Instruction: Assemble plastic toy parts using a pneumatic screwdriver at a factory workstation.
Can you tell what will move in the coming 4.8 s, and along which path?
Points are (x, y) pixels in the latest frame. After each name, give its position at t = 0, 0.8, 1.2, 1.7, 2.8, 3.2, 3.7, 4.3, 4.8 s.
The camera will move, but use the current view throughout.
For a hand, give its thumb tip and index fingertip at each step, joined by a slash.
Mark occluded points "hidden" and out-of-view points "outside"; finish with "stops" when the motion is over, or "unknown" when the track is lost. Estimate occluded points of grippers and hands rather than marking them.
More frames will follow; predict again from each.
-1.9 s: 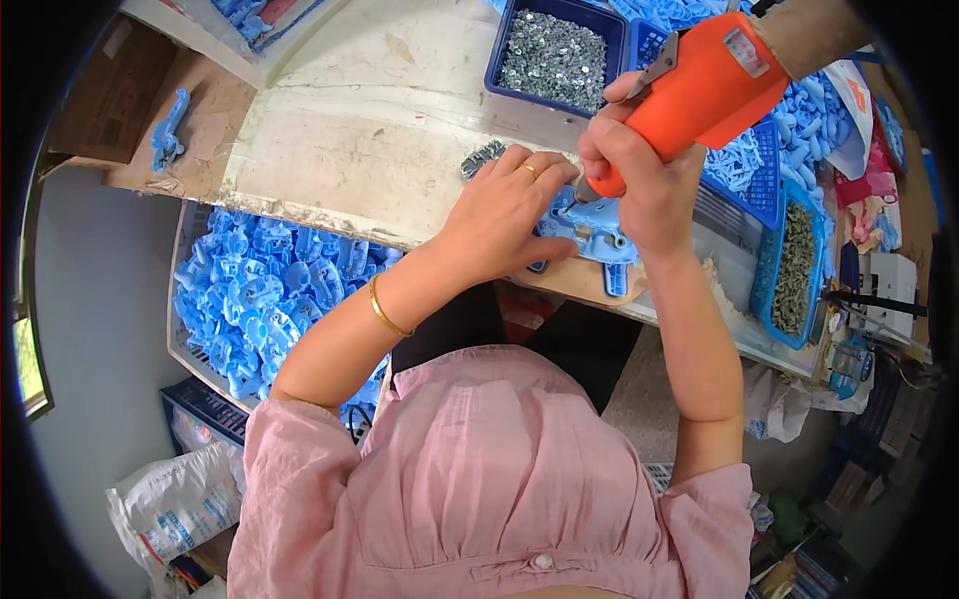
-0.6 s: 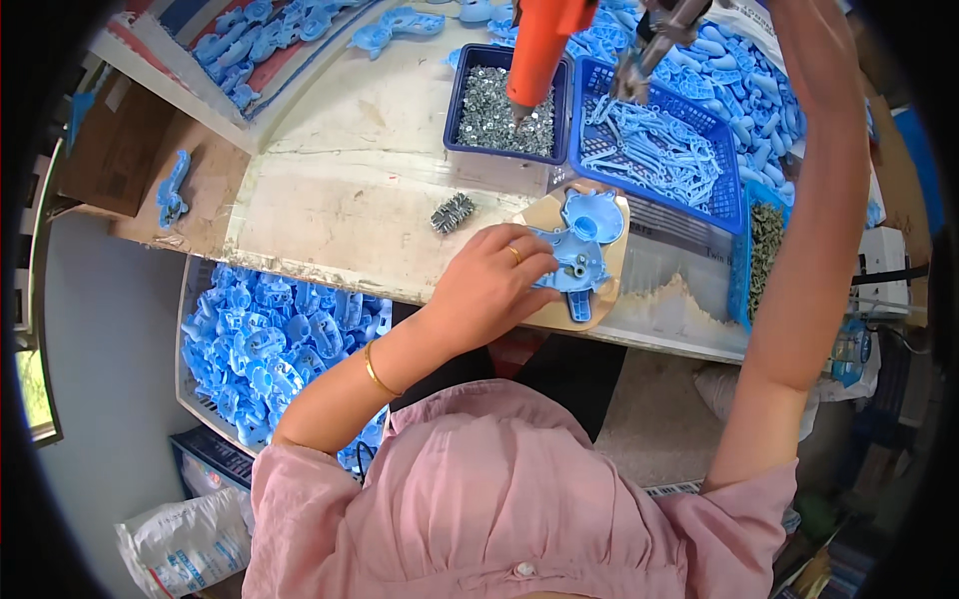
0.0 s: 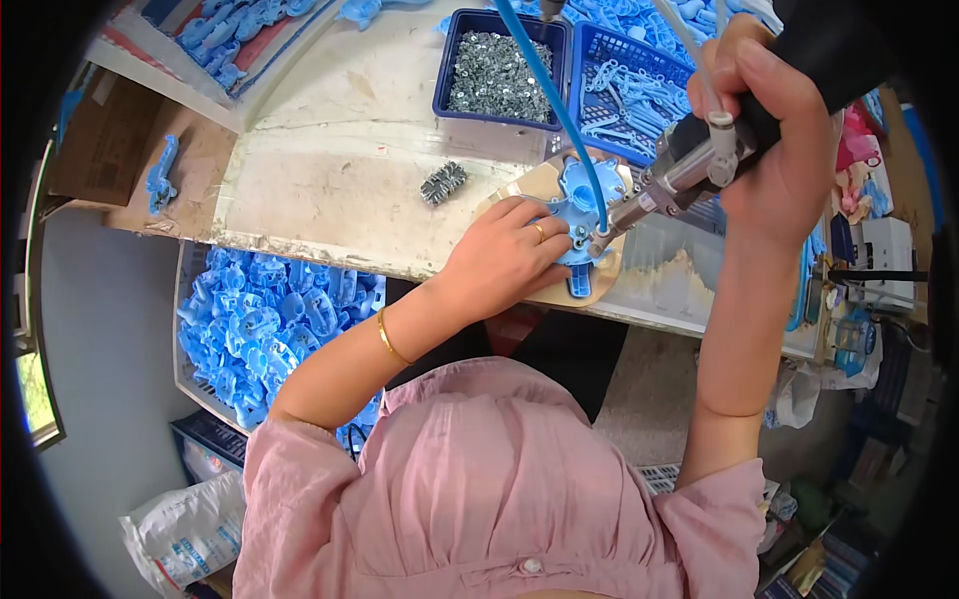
black pneumatic screwdriver with blue hose: (716, 147) (755, 41) outside stops
blue toy body shell: (569, 228) (570, 231) (280, 337) hidden hidden hidden hidden hidden hidden
blue toy leg piece: hidden hidden hidden (692, 92) (603, 221) (502, 228) (510, 231) (500, 253) (500, 253)
blue toy leg piece: hidden hidden hidden hidden hidden (709, 149) (577, 257) (578, 265) (579, 269)
blue toy body shell: hidden hidden hidden hidden hidden hidden (498, 1) (512, 19) outside
left hand: (564, 271)/(562, 248) (551, 282)/(555, 259) (286, 393)/(273, 351) (449, 334)/(465, 287) (573, 258)/(600, 216) (483, 277)/(503, 246) (497, 269)/(516, 237) (471, 39)/(480, 35) outside

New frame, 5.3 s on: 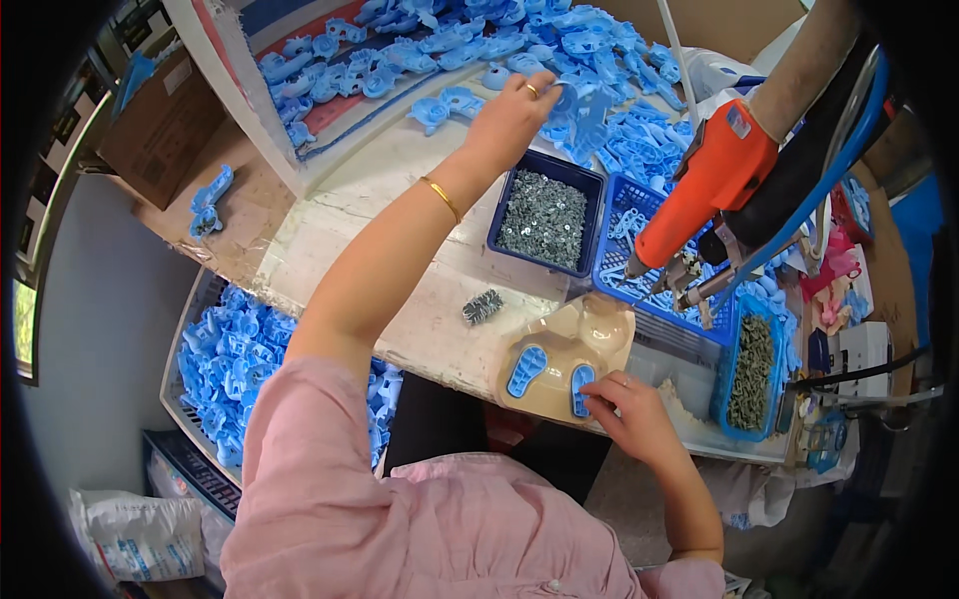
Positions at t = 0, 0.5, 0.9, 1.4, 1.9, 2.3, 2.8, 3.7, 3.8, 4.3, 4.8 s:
blue toy body shell: (581, 114) (526, 245) (642, 331) (565, 362) (564, 356) (568, 356) (572, 363) (635, 371) stops
thin blue link rod: hidden hidden hidden hidden hidden hidden hidden (688, 278) (653, 295) (619, 358) (624, 386)
left hand: (536, 113)/(552, 87) (461, 213)/(488, 199) (527, 335)/(534, 267) (517, 388)/(541, 319) (518, 386)/(541, 316) (513, 378)/(534, 320) (515, 384)/(532, 325) (598, 376)/(630, 332) (611, 353)/(644, 310) (600, 370)/(609, 359) (609, 390)/(608, 390)
right hand: (592, 404)/(589, 392) (579, 345)/(584, 308) (623, 378)/(619, 358) (568, 398)/(551, 369) (564, 395)/(544, 370) (565, 396)/(544, 368) (593, 347)/(584, 332) (683, 280)/(680, 270) (659, 305)/(653, 292) (749, 366)/(757, 359) (757, 362)/(755, 352)

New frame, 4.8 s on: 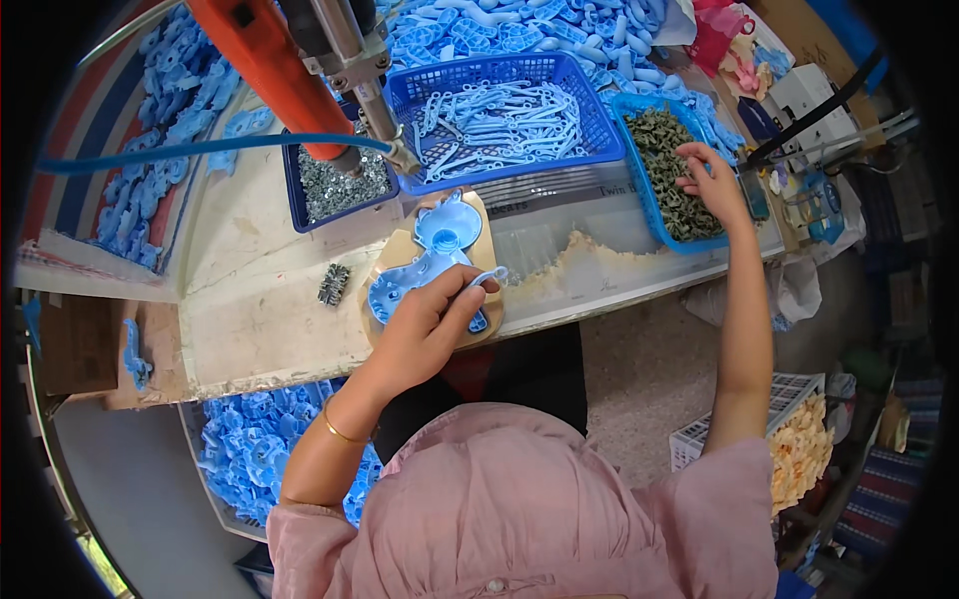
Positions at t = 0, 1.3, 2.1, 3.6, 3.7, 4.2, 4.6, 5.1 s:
orange electric screwdriver: (274, 67) (274, 67) (274, 67) (344, 30) (358, 25) (385, 38) (389, 73) (391, 125)
blue toy body shell: (420, 280) (420, 280) (418, 285) (379, 302) (379, 302) (379, 302) (379, 302) (390, 301)
thin blue link rod: (485, 279) (471, 293) (429, 286) stops
small olive-gray fitting: (688, 169) (492, 287) (460, 277) stops
small silver screw: hidden hidden hidden hidden hidden (389, 204) (414, 247) hidden
left hand: (478, 290)/(488, 289) (481, 297)/(466, 285) (415, 301)/(395, 257) (345, 195)/(331, 190) (359, 188)/(345, 184) (385, 217)/(370, 209) (426, 267)/(411, 254) (420, 314)/(386, 247)
right hand: (684, 158)/(676, 150) (488, 272)/(486, 269) (461, 272)/(460, 250) (272, 119)/(313, 15) (272, 120)/(317, 39) (297, 140)/(310, 96) (302, 182)/(306, 134) (323, 234)/(322, 197)

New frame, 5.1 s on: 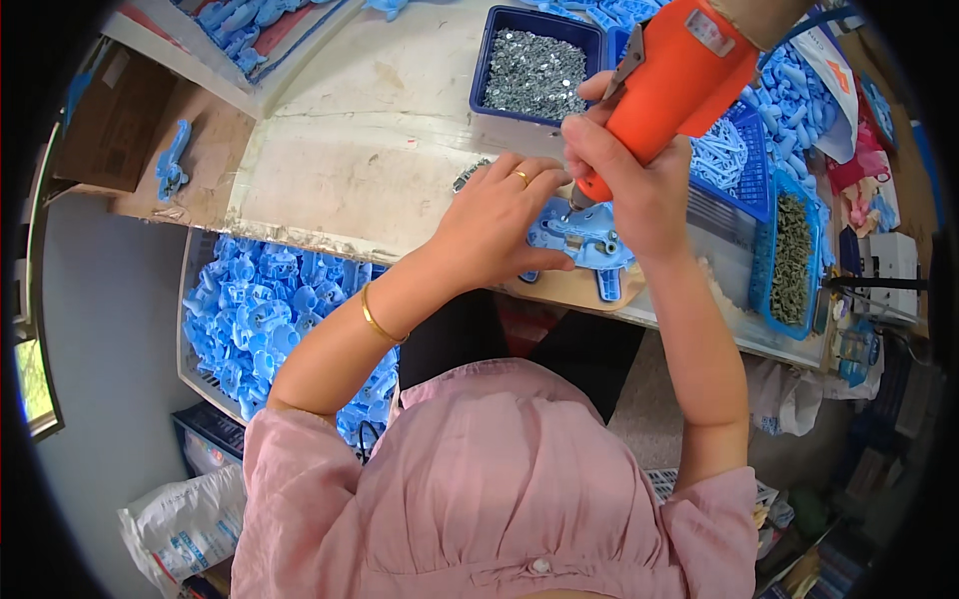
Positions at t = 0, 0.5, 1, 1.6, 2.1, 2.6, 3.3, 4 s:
orange electric screwdriver: (674, 87) (650, 88) (658, 91) (647, 98) (638, 10) stops
black pneumatic screwdriver with blue hose: (710, 50) (710, 50) (710, 50) hidden hidden (775, 160) (756, 171) (812, 54)
blue toy body shell: (581, 235) (574, 238) (575, 238) (576, 238) (602, 237) (613, 238) (610, 232) hidden
right hand: (570, 132)/(577, 96) (554, 134)/(564, 106) (556, 133)/(567, 106) (553, 141)/(566, 125) unknown

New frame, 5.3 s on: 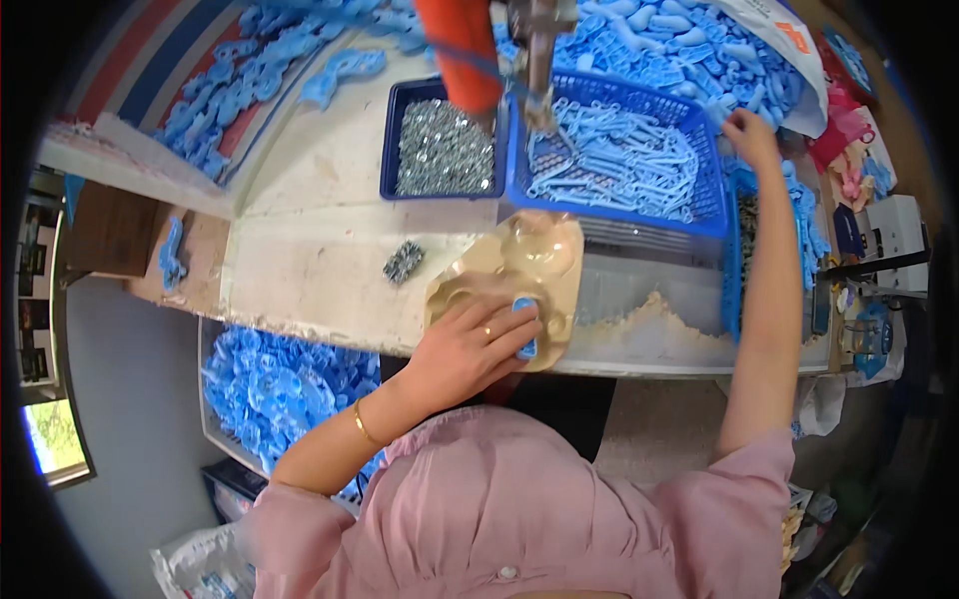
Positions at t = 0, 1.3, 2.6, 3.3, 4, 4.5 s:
blue toy leg piece: (719, 120) (449, 331) stops
blue toy body shell: (342, 72) (356, 81) (497, 290) (510, 296) (503, 297) (500, 291)
thin blue link rod: hidden hidden hidden (610, 170) (563, 286) (521, 328)
left hand: (518, 358)/(536, 323) (354, 106)/(342, 91) (466, 341)/(460, 261) (479, 330)/(485, 281) (502, 333)/(492, 267) (509, 352)/(524, 317)
right hand: (723, 125)/(728, 122) (506, 326)/(501, 314) (542, 340)/(506, 320) (616, 170)/(621, 167) (584, 289)/(579, 272) (586, 149)/(588, 147)

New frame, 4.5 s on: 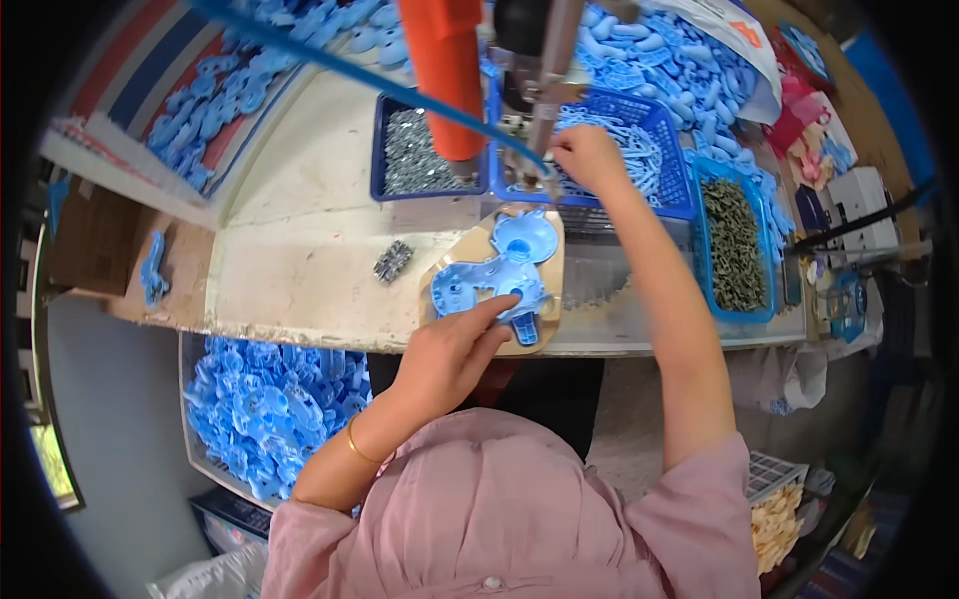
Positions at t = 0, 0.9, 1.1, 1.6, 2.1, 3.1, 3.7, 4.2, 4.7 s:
thin blue link rod: (512, 311) (494, 319) (516, 313) (537, 325) (541, 335) (155, 288) hidden hidden hidden
thin blue link rod: (551, 153) (621, 165) (753, 222) (790, 313) (601, 347) (521, 313) (319, 259) (515, 338) (523, 345)
left hand: (503, 336)/(515, 301) (483, 328)/(494, 300) (500, 328)/(515, 306) (524, 336)/(535, 318) (557, 347)/(552, 322) (153, 279)/(154, 290) (308, 259)/(323, 263) (504, 339)/(515, 338) (513, 348)/(522, 346)
right hand: (557, 150)/(559, 149) (638, 184)/(629, 171) (759, 250)/(756, 240) (785, 331)/(786, 326) (625, 346)/(622, 339) (524, 297)/(520, 295) (671, 226)/(666, 221) (707, 219)/(712, 216) (752, 224)/(743, 217)

